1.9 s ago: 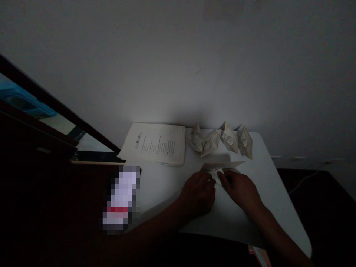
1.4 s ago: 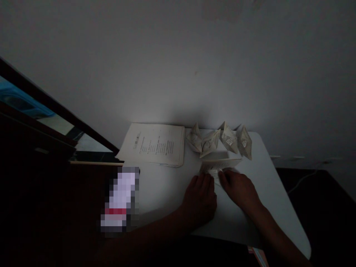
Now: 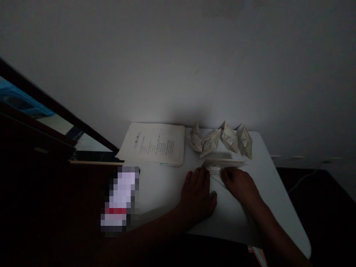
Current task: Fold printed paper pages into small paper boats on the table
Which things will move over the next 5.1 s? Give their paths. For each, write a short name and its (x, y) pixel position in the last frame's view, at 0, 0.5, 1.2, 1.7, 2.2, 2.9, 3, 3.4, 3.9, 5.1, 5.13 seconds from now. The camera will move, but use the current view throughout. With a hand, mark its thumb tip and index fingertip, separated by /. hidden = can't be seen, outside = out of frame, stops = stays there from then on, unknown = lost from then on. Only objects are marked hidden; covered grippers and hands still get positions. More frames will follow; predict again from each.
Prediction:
right hand: (223, 171)/(224, 178) (223, 171)/(224, 179) (223, 171)/(224, 178) (223, 171)/(224, 178) (224, 171)/(224, 178) (224, 171)/(224, 177) (223, 171)/(224, 177) (220, 171)/(225, 178) (217, 179)/(227, 182) (228, 173)/(231, 171) (228, 172)/(230, 172)

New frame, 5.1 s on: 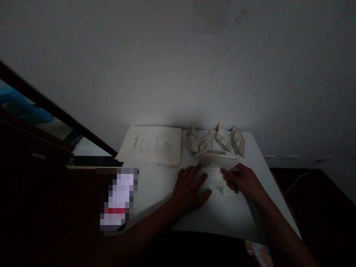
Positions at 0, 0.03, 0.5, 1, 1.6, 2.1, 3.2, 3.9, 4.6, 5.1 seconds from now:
partly folded printed paper sheet: (216, 172) (216, 172) (215, 174) (211, 190) (210, 174) (207, 173) (199, 171) (204, 173) (204, 173) (209, 173)
left hand: (210, 192)/(207, 176) (209, 192)/(207, 176) (194, 170)/(195, 166) (192, 181)/(194, 181) (193, 181)/(189, 181) (193, 181)/(186, 184) (194, 182)/(187, 184) (193, 182)/(187, 184) (187, 179)/(184, 176) (192, 187)/(193, 187)
right hand: (223, 171)/(226, 170) (222, 171)/(225, 171) (226, 174)/(223, 170) (220, 188)/(211, 184) (216, 184)/(217, 182) (215, 182)/(221, 187) (197, 183)/(203, 184) (219, 183)/(225, 187) (221, 182)/(226, 185) (221, 179)/(225, 163)

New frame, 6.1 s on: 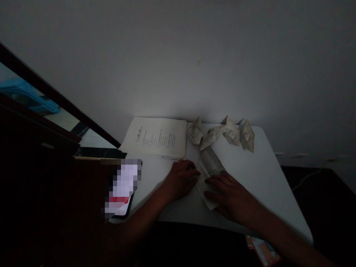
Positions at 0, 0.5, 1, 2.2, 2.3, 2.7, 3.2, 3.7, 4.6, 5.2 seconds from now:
partly folded printed paper sheet: (210, 177) (209, 175) (209, 174) (214, 167) (215, 167) (219, 164) stops
left hand: (195, 181)/(200, 175) (194, 183)/(199, 176) (194, 181)/(199, 176) (196, 174)/(202, 170) (199, 179)/(206, 172) (215, 193)/(214, 175) (214, 193)/(211, 174) (214, 193)/(208, 174) (214, 193)/(211, 177) (213, 194)/(214, 178)
right hand: (215, 207)/(205, 196) (215, 198)/(211, 198) (215, 195)/(212, 195) (219, 175)/(226, 187) (220, 174)/(227, 187) (225, 171)/(228, 181) (225, 171)/(229, 182) (225, 171)/(228, 181) (224, 170)/(228, 180) (216, 174)/(226, 171)

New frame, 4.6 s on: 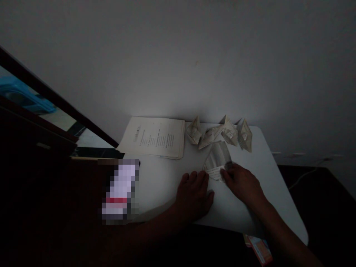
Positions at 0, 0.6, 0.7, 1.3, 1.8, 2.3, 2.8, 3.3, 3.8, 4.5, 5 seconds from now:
partly folded printed paper sheet: (217, 165) (218, 165) (218, 164) (221, 172) (212, 187) (211, 189) (211, 185) (210, 184) (208, 179) (206, 179) (206, 182)
left hand: (213, 193)/(210, 177) (211, 194)/(213, 178) (211, 194)/(211, 178) (209, 193)/(209, 180) (201, 182)/(206, 172) (204, 170)/(204, 165) (205, 162)/(204, 163) (204, 163)/(204, 163) (202, 162)/(203, 163) (199, 159)/(200, 160) (203, 164)/(204, 164)
right hand: (222, 170)/(226, 179) (214, 174)/(224, 170) (216, 176)/(226, 172) (241, 188)/(244, 187) (211, 175)/(209, 164) (208, 171)/(206, 168) (207, 164)/(211, 171) (206, 162)/(217, 171) (215, 164)/(223, 173) (232, 162)/(231, 167) (203, 166)/(207, 171)

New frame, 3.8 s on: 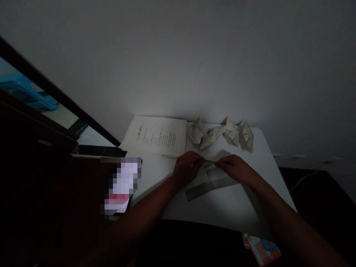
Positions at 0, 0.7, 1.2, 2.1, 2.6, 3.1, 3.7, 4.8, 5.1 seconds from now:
partly folded printed paper sheet: (210, 178) (208, 178) (208, 181) (213, 174) (219, 167) (211, 180) stops
left hand: (204, 161)/(205, 162) (201, 158)/(201, 160) (205, 163)/(205, 164) (201, 164)/(200, 167) (196, 166)/(194, 169) (205, 189)/(208, 176) (206, 201)/(208, 178) (205, 186)/(201, 185) (206, 184)/(202, 183)
right hand: (216, 163)/(225, 173) (234, 162)/(233, 167) (205, 165)/(209, 170) (219, 161)/(218, 161) (231, 156)/(232, 156) (210, 160)/(208, 155) (224, 198)/(214, 179) (222, 187)/(219, 188) (213, 185)/(216, 187)

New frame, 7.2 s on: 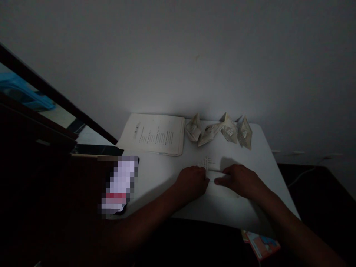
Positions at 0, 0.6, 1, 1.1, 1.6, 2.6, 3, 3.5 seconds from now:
partly folded printed paper sheet: (210, 177) (212, 180) (211, 178) (211, 178) (209, 178) (211, 176) (216, 185) (212, 172)
left hand: (208, 180)/(203, 179) (207, 181)/(204, 180) (204, 187)/(207, 181) (204, 189)/(207, 180) (204, 190)/(209, 173) (209, 178)/(208, 161) (207, 186)/(206, 168) (200, 183)/(207, 171)
right hand: (216, 180)/(223, 178) (238, 183)/(242, 187) (221, 193)/(214, 183) (219, 195)/(214, 182) (215, 190)/(210, 173) (214, 165)/(208, 155) (214, 162)/(213, 161) (220, 162)/(216, 158)

